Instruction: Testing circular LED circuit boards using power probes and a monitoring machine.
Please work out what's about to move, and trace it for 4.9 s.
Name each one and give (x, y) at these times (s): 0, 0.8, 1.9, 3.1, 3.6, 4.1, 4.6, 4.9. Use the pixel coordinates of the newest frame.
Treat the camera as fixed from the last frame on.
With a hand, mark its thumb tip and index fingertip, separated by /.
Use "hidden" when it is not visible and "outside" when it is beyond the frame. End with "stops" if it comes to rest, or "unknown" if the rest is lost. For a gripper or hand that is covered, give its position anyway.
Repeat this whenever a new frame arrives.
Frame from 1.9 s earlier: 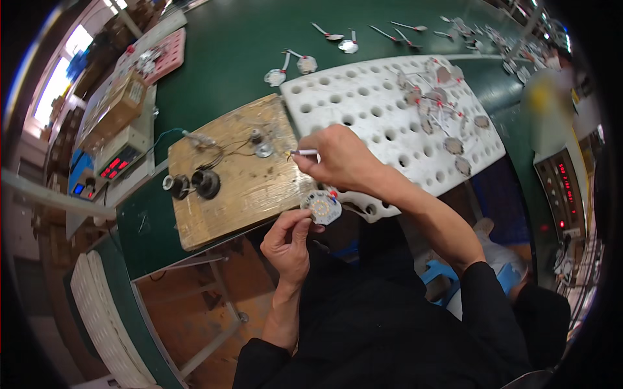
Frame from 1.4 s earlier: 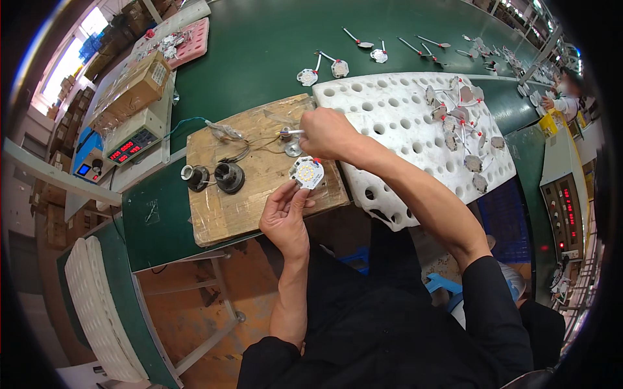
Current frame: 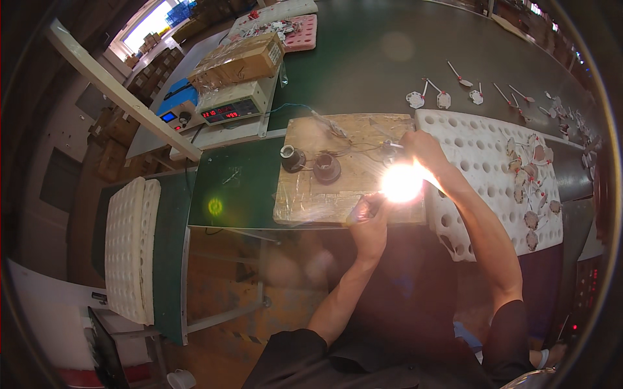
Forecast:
round LED circuit board with white wire lead: (401, 183) (344, 151) (385, 92) stops
round LED circuit board with white wire lead: hidden hidden (474, 226) (480, 264) (474, 265) (446, 236) (406, 200) (400, 188)
left hand: (388, 199)/(386, 195) (366, 164)/(363, 161) (473, 193)/(475, 184) (483, 235)/(485, 231) (472, 275)/(480, 250) (435, 242)/(436, 233) (394, 206)/(395, 197) (393, 201)/(386, 189)
right hand: (398, 157)/(402, 156) (413, 160)/(417, 157) (487, 220)/(484, 214) (494, 246)/(496, 244) (516, 225)/(509, 221) (469, 192)/(468, 188) (412, 168)/(415, 168) (405, 160)/(407, 160)

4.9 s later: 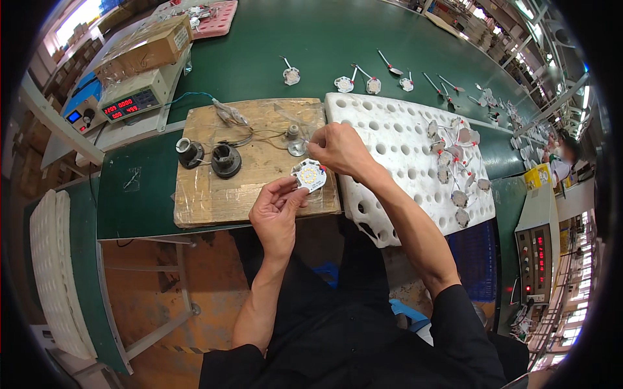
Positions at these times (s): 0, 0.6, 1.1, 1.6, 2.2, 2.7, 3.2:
round LED circuit board with white wire lead: (310, 175) (317, 169) (320, 165) (307, 168) (294, 174) (295, 47) (295, 47)
left hand: (303, 190)/(293, 178) (301, 189)/(296, 184) (298, 189)/(296, 186) (296, 189)/(297, 188) (292, 186)/(288, 183) (316, 96)/(314, 76) (364, 260)/(375, 259)
right hand: (314, 146)/(316, 145) (317, 140)/(322, 143) (321, 136)/(317, 138) (322, 140)/(322, 140) (305, 140)/(313, 143) (359, 260)/(354, 251) (376, 276)/(370, 272)

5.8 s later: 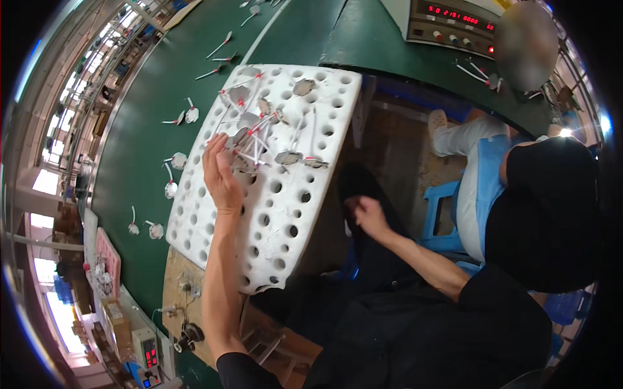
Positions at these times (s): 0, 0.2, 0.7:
left hand: (223, 152)/(229, 137) (231, 152)/(239, 137) (246, 151)/(262, 120)
right hand: (351, 210)/(347, 210) (361, 149)/(358, 144) (286, 147)/(305, 133)

